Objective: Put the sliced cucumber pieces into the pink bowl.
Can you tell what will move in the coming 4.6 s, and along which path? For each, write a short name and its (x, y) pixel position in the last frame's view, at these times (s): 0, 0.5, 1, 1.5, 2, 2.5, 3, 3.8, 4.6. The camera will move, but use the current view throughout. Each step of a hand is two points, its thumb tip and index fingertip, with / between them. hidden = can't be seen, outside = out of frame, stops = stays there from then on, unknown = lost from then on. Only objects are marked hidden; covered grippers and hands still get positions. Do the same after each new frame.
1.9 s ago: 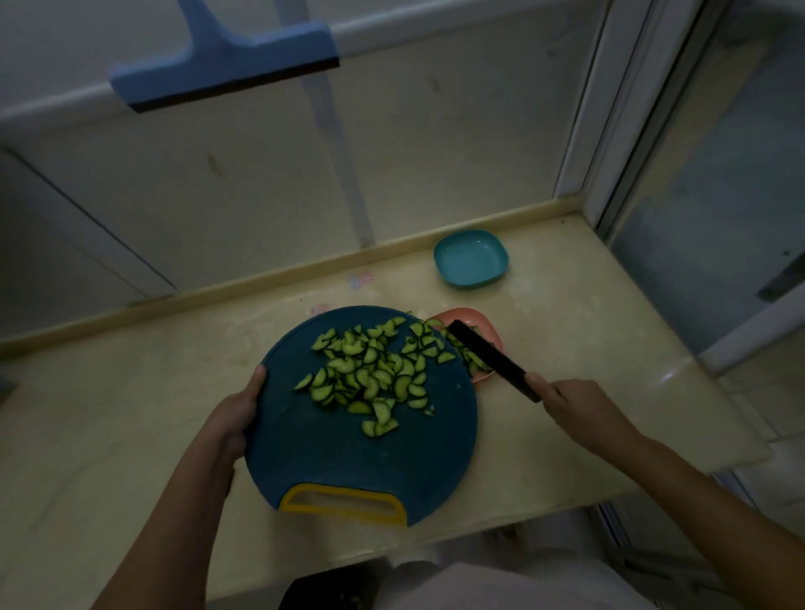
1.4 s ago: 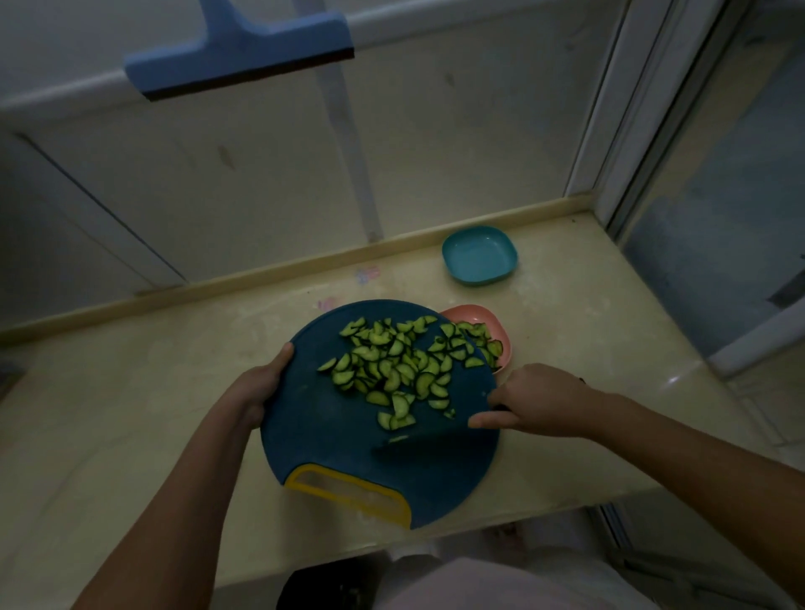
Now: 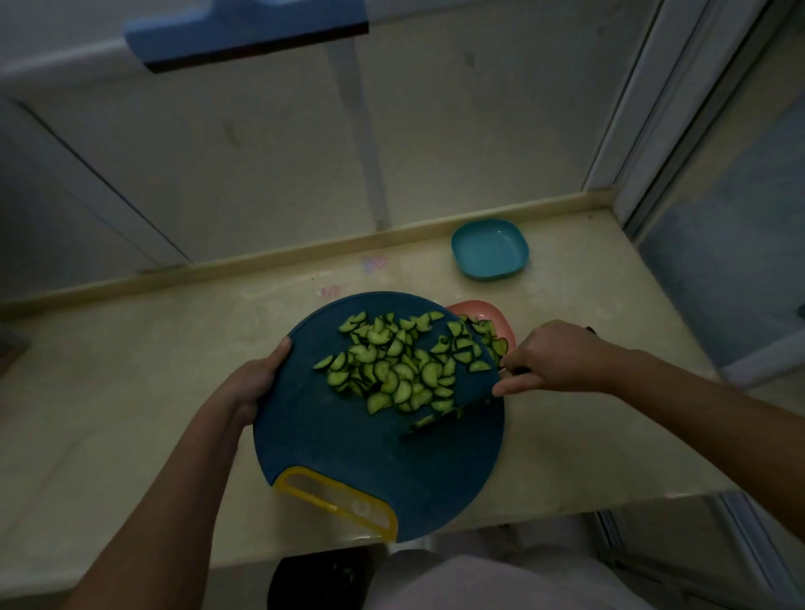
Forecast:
round blue cutting board: (380, 415) (379, 410) (373, 403) (363, 406) (378, 406) (381, 404) (361, 411) (396, 407) (383, 411)
black kitchen knife: (472, 405) (479, 379) (493, 355) (520, 346) (471, 388) (514, 363) (519, 356) (467, 389) (500, 368)
sliced cucumber pieces: (400, 362) (398, 356) (389, 349) (379, 353) (396, 350) (394, 348) (374, 353) (410, 344) (400, 348)
left hand: (295, 341)/(308, 375) (294, 341)/(306, 375) (289, 340)/(301, 372) (280, 348)/(292, 380) (296, 335)/(307, 368) (302, 332)/(315, 366) (285, 339)/(296, 372) (320, 325)/(326, 358) (308, 335)/(315, 369)
right hand: (496, 391)/(516, 373) (507, 375)/(534, 373) (524, 354)/(559, 358) (553, 347)/(584, 363) (498, 382)/(514, 395) (546, 367)/(576, 387) (542, 363)/(584, 388) (498, 393)/(527, 400) (532, 374)/(570, 388)

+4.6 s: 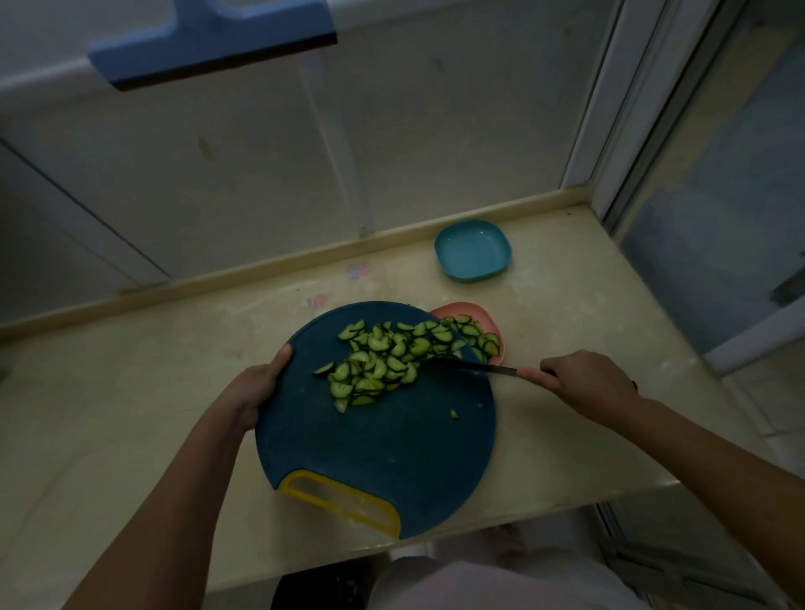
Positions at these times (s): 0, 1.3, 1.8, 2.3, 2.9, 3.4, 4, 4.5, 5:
round blue cutting board: (375, 419) (372, 417) (389, 431) (387, 426) (375, 426) (366, 420) (364, 426) (358, 428) (357, 423)
black kitchen knife: (488, 369) (438, 370) (395, 391) (444, 381) (476, 375) (492, 359) (515, 354) (480, 384) (513, 371)
sliced cucumber pieces: (387, 355) (373, 358) (403, 353) (408, 348) (403, 352) (392, 346) (390, 352) (382, 350) (379, 348)
left hand: (295, 347)/(303, 380) (286, 347)/(299, 382) (303, 345)/(314, 380) (301, 343)/(314, 377) (293, 349)/(304, 382) (284, 354)/(297, 387) (284, 353)/(295, 387) (274, 353)/(287, 389) (275, 351)/(287, 386)
right hand: (519, 372)/(558, 384) (460, 379)/(498, 422) (422, 388)/(467, 410) (473, 380)/(512, 394) (502, 374)/(545, 384) (517, 356)/(557, 371) (539, 361)/(572, 395) (508, 393)/(547, 420) (537, 388)/(565, 419)

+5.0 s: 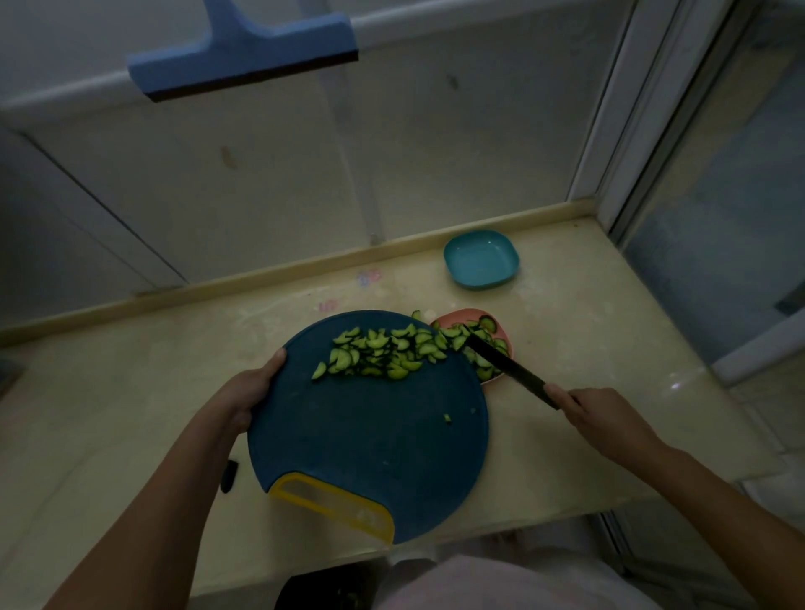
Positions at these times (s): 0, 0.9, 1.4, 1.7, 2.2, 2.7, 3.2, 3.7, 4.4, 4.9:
round blue cutting board: (367, 425) (371, 427) (391, 425) (401, 429) (402, 443) (397, 441) (402, 437) (408, 441) (396, 439) (401, 434)
black kitchen knife: (522, 375) (526, 379) (401, 389) (366, 393) (404, 397) (428, 391) (399, 396) (427, 397) (461, 368) (463, 405)
sliced cucumber pieces: (390, 351) (390, 352) (414, 349) (415, 354) (425, 366) (434, 363) (443, 363) (461, 363) (441, 365) (451, 350)
left hand: (288, 352)/(298, 387) (298, 344)/(305, 379) (308, 335)/(321, 376) (316, 339)/(330, 380) (319, 353)/(331, 390) (317, 353)/(329, 390) (320, 352)/(332, 387) (326, 350)/(337, 387) (313, 352)/(328, 387) (319, 349)/(331, 385)
right hand: (547, 391)/(574, 425) (546, 392)/(567, 437) (417, 389)/(431, 445) (379, 395)/(387, 455) (419, 403)/(416, 459) (439, 397)/(432, 449) (412, 400)/(409, 455) (439, 400)/(428, 450) (477, 364)/(505, 412) (493, 402)/(526, 422)

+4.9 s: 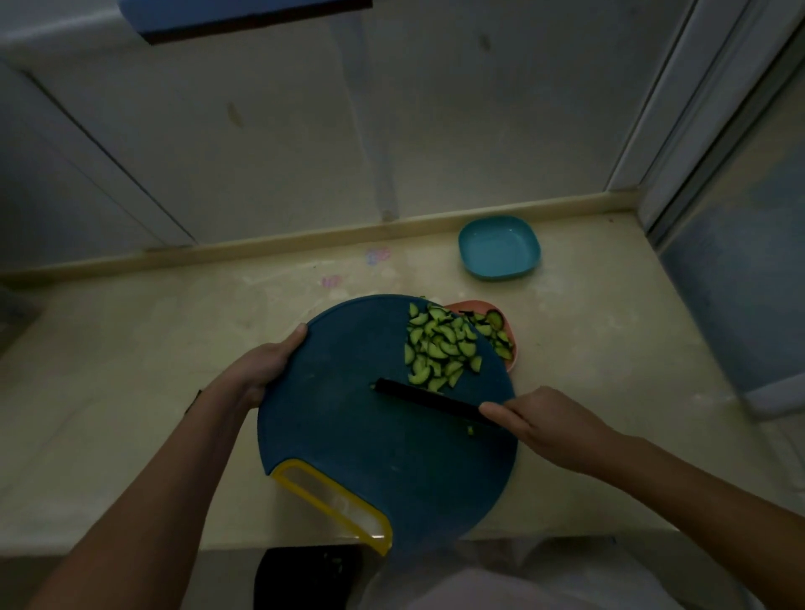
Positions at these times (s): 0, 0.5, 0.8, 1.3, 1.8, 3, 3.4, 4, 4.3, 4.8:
round blue cutting board: (386, 424) (393, 422) (380, 419) (366, 414) (335, 427) (357, 427) (338, 432) (381, 439) stops
black kitchen knife: (450, 406) (487, 379) (482, 369) (505, 358) (526, 353) (508, 365) (538, 358) (446, 382) (475, 383) (493, 378)
sliced cucumber pieces: (445, 346) (447, 336) (434, 331) (435, 326) (423, 339) (448, 335) (452, 334) (462, 337) (469, 336) (470, 336)
left hand: (310, 327)/(320, 365) (310, 342)/(323, 376) (294, 338)/(307, 373) (284, 335)/(298, 370) (254, 345)/(265, 382) (287, 332)/(292, 371) (266, 336)/(270, 378) (311, 329)/(314, 371) (313, 334)/(321, 372) (305, 334)/(312, 373)
right hand: (481, 408)/(517, 433) (525, 385)/(547, 399) (514, 368)/(544, 381) (535, 357)/(558, 373) (577, 358)/(570, 380) (547, 378)/(566, 384) (594, 364)/(596, 382) (475, 388)/(500, 415) (528, 417)/(511, 421) unknown

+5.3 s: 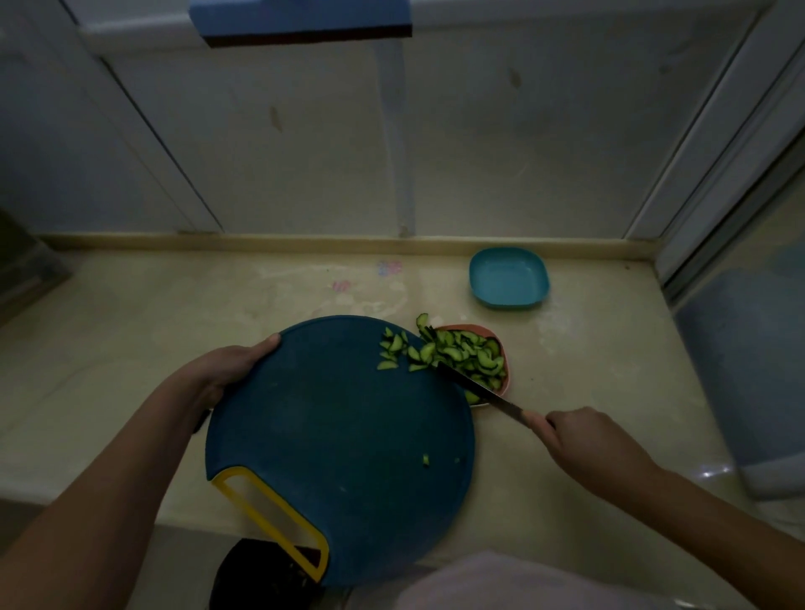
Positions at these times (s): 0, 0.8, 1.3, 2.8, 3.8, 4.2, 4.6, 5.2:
round blue cutting board: (340, 449) (317, 459) (307, 470) (353, 454) (336, 454) (302, 443) (277, 454) (291, 472)
black kitchen knife: (496, 400) (479, 345) (457, 368) (457, 393) (479, 392) (495, 405) (486, 384) (474, 407)
left hand: (284, 338)/(285, 379) (260, 346)/(260, 387) (248, 358)/(246, 398) (310, 331)/(306, 370) (282, 337)/(278, 378) (233, 343)/(237, 380) (187, 372)/(202, 411) (198, 384)/(213, 424)
right hand: (524, 407)/(553, 442) (504, 347)/(540, 389) (477, 369)/(501, 408) (474, 397)/(479, 456) (497, 396)/(505, 443) (512, 406)/(528, 456) (498, 417)/(519, 422) (491, 409)/(508, 450)

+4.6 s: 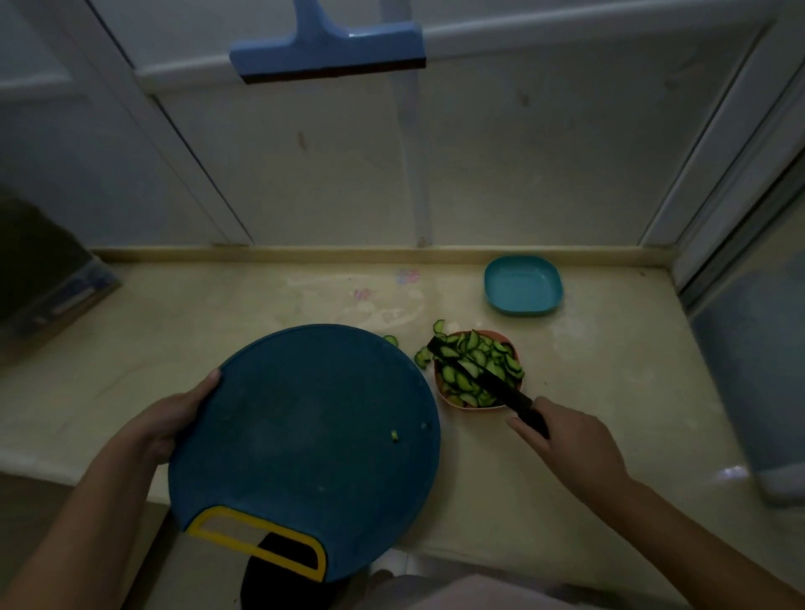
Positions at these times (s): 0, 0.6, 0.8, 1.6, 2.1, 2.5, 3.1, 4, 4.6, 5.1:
round blue cutting board: (304, 450) (317, 466) (316, 464) (312, 459) (312, 450) (322, 440) (325, 444) (305, 429) (300, 386) (305, 373)
black kitchen knife: (498, 387) (487, 409) (495, 415) (514, 454) (505, 439) (533, 454) (463, 396) (325, 372) (313, 335) (322, 323)
pink bowl: (478, 370) (478, 370) (478, 370) (478, 370) (478, 370) (478, 370) (478, 370) (478, 370) (465, 333) (414, 280)
sliced cucumber pieces: (477, 367) (477, 367) (477, 367) (477, 367) (477, 367) (477, 367) (477, 367) (477, 367) (462, 329) (413, 278)
left hand: (225, 374)/(237, 409) (235, 385)/(247, 421) (236, 387)/(250, 423) (243, 380)/(254, 412) (252, 364)/(259, 399) (267, 353)/(269, 387) (267, 354)/(274, 389) (212, 377)/(243, 403) (207, 354)/(234, 376) (220, 321)/(241, 350)
right hand: (509, 419)/(530, 424) (503, 412)/(520, 451) (511, 418)/(533, 454) (537, 468)/(558, 511) (522, 444)/(538, 485) (550, 463)/(568, 503) (475, 418)/(485, 416) (528, 403)/(524, 403) (501, 347)/(497, 338) (448, 289)/(445, 296)

